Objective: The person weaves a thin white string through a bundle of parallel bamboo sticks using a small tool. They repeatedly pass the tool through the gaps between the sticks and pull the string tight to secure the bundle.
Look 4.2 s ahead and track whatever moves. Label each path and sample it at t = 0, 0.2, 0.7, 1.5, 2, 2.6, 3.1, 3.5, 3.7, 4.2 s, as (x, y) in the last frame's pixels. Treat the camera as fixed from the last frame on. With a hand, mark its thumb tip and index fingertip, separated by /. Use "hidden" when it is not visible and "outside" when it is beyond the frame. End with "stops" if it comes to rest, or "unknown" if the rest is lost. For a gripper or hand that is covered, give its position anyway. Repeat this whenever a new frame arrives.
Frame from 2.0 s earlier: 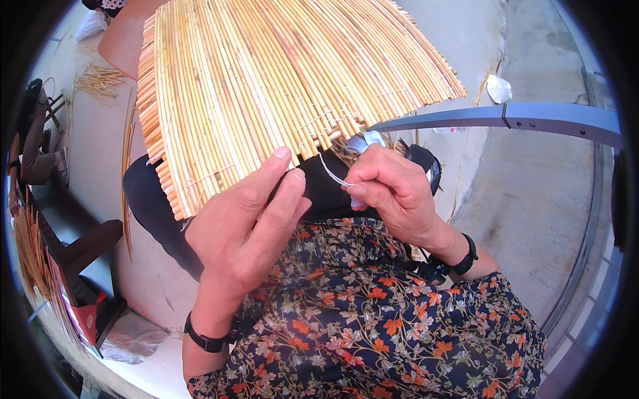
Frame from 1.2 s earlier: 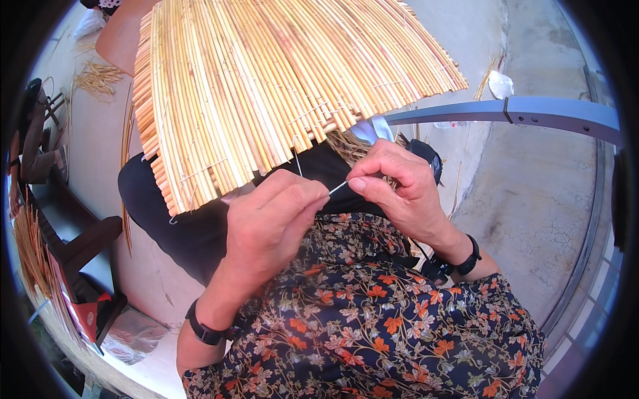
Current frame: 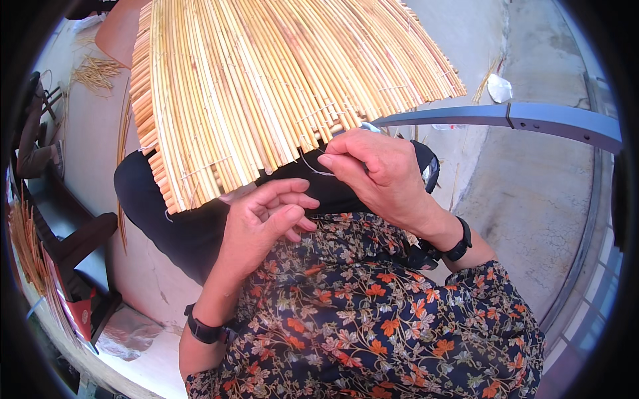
bamboo stick mat: (276, 72) (278, 69) (273, 68) (270, 72) (270, 70) (270, 66) (276, 58) (281, 54) (277, 54) (267, 53)
thin white string: (315, 170) (316, 171) (314, 176) (313, 166) (326, 166) (331, 165) (333, 160) (322, 146) (325, 138) (342, 145)
small metal needle: (323, 152) (322, 145) (317, 148) (317, 156) (341, 178) (350, 178) (356, 172) (347, 141) (354, 149) (341, 128)
left hand: (300, 203)/(305, 185) (280, 170)/(299, 156) (282, 154)/(290, 136) (284, 155)/(291, 139) (297, 204)/(292, 181) (292, 157)/(287, 139) (291, 157)/(283, 136) (268, 162)/(260, 137) unknown
right hand: (329, 160)/(333, 154) (329, 156)/(332, 150) (330, 152)/(329, 153) (323, 159)/(322, 154) (343, 188)/(342, 185) (357, 173)/(353, 178) (360, 171)/(359, 175) (361, 136)/(356, 143) (365, 141)/(363, 150) (350, 120)/(348, 124)

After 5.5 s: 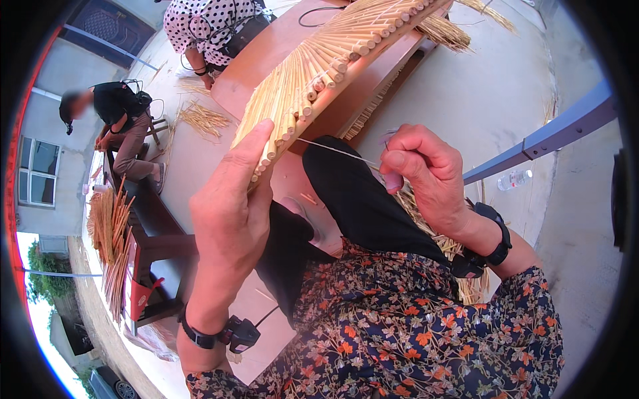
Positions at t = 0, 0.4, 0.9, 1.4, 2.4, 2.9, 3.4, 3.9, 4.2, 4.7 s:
bamboo stick mat: (315, 60) (261, 17) (245, 18) (234, 20) hidden hidden hidden hidden hidden hidden
thin white string: (337, 152) (184, 143) (171, 144) (152, 143) (148, 145) (159, 147) hidden hidden hidden hidden
small metal needle: (381, 165) (231, 68) (167, 101) (152, 106) (149, 113) (164, 112) hidden hidden hidden hidden
left hand: (285, 173)/(273, 139) (203, 144)/(190, 105) (173, 145)/(161, 106) (157, 146)/(146, 107) unknown
right hand: (390, 156)/(384, 159) (248, 73)/(242, 87) (196, 107)/(190, 107) (179, 113)/(166, 103) (170, 111)/(155, 114) (182, 115)/(177, 115) (354, 234)/(340, 229) (394, 256)/(392, 247) (390, 264)/(381, 244) (392, 250)/(383, 242)

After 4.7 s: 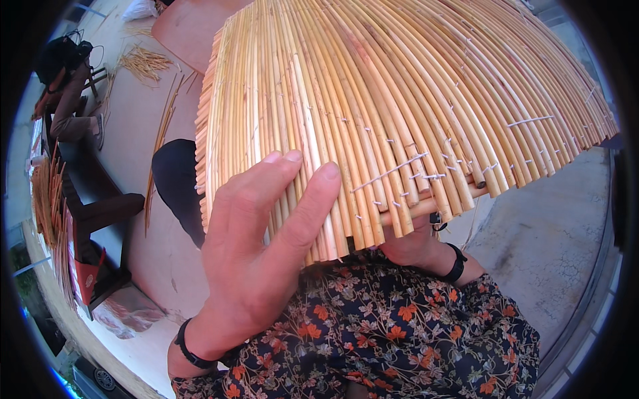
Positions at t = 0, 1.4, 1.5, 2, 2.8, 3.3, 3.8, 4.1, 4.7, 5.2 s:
right hand: (360, 217)/(350, 207) (358, 227)/(344, 222) (356, 225)/(344, 221) (354, 227)/(342, 237) (356, 234)/(347, 219) (363, 230)/(350, 212) (359, 221)/(346, 215) (352, 225)/(342, 211) (364, 224)/(343, 214) (352, 222)/(341, 219)

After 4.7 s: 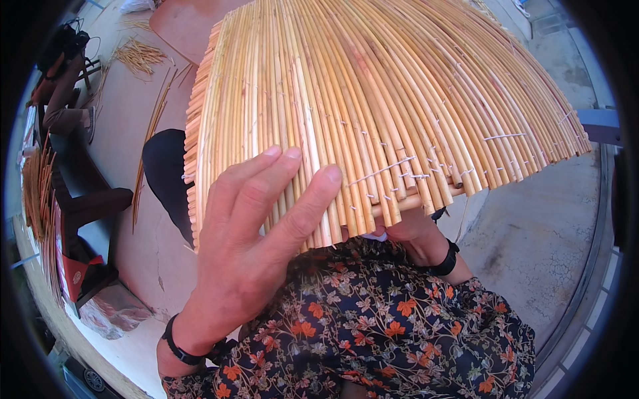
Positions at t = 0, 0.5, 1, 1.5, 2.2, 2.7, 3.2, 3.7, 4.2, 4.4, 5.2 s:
bamboo stick mat: (364, 103) (363, 103) (366, 100) (364, 103) (368, 96) (391, 44) (391, 30) (368, 42) (278, 85) (278, 88) (284, 99)
left hand: (283, 210)/(290, 161) (284, 214)/(293, 166) (285, 215)/(294, 168) (281, 217)/(293, 170) (288, 218)/(301, 172) (289, 216)/(323, 175) (286, 211)/(327, 169) (273, 182)/(309, 141) (263, 184)/(279, 151) (267, 185)/(279, 148) (265, 179)/(285, 148)
right hand: (361, 214)/(338, 205) (347, 214)/(336, 211) (358, 217)/(339, 200) (346, 216)/(334, 191) (347, 213)/(343, 202) (336, 199)/(329, 200) (344, 183)/(325, 175) (348, 178)/(323, 155) (305, 167)/(302, 151) (302, 177)/(300, 162) (297, 149)/(296, 151)

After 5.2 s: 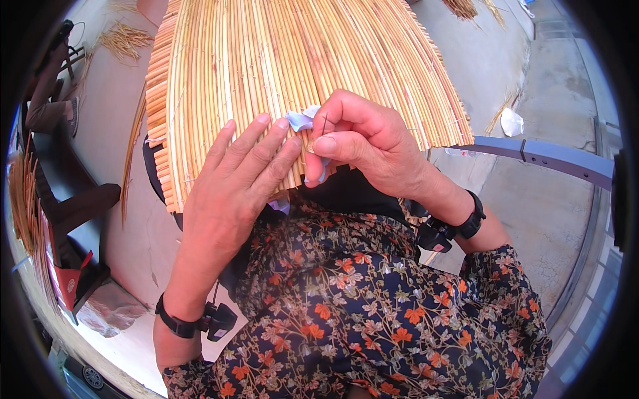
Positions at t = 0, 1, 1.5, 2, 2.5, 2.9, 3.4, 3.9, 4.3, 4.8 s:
bamboo stick mat: (295, 75) (287, 90) (283, 94) (281, 93) (277, 90) (279, 64) outside outside outside outside
small metal needle: (324, 126) (299, 164) (299, 165) (301, 165) (306, 123) (316, 63) outside hidden hidden hidden
left hand: (266, 178)/(294, 138) (259, 174)/(282, 137) (260, 172)/(284, 137) (258, 176)/(284, 135) (261, 178)/(280, 137) (260, 171)/(277, 129) (187, 6)/outside unknown
right hand: (318, 141)/(314, 143) (324, 163)/(320, 160) (330, 164)/(333, 162) (334, 164)/(333, 156) (315, 179)/(318, 163) (316, 149)/(319, 139) outside unknown

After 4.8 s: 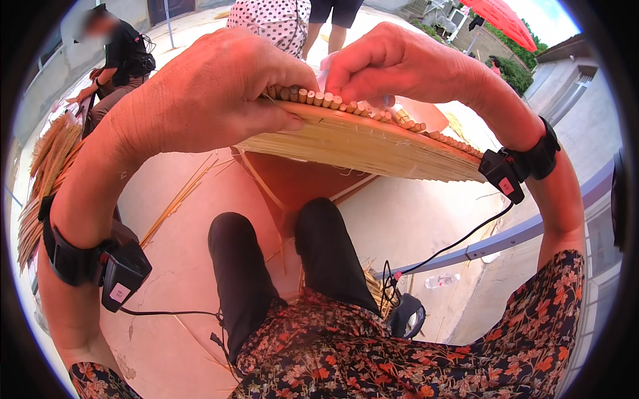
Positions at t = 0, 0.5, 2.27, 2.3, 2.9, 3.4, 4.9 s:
bamboo stick mat: (359, 140) (345, 126) (355, 124) (351, 129) (359, 189) (361, 192) (361, 199)
thin white string: hidden hidden (337, 74) (335, 92) (330, 229) (322, 229) (323, 240)
left hand: (279, 116)/(299, 87) (283, 93)/(300, 65) (287, 106)/(306, 81) (292, 114)/(312, 89) (331, 250)/(347, 226) (330, 241)/(346, 222) (327, 246)/(345, 228)
right hand: (347, 98)/(347, 102) (334, 75)/(332, 76) (380, 93)/(376, 50) (396, 120)/(397, 84) (345, 252)/(338, 250) (344, 261)/(339, 251) (374, 240)/(359, 233)

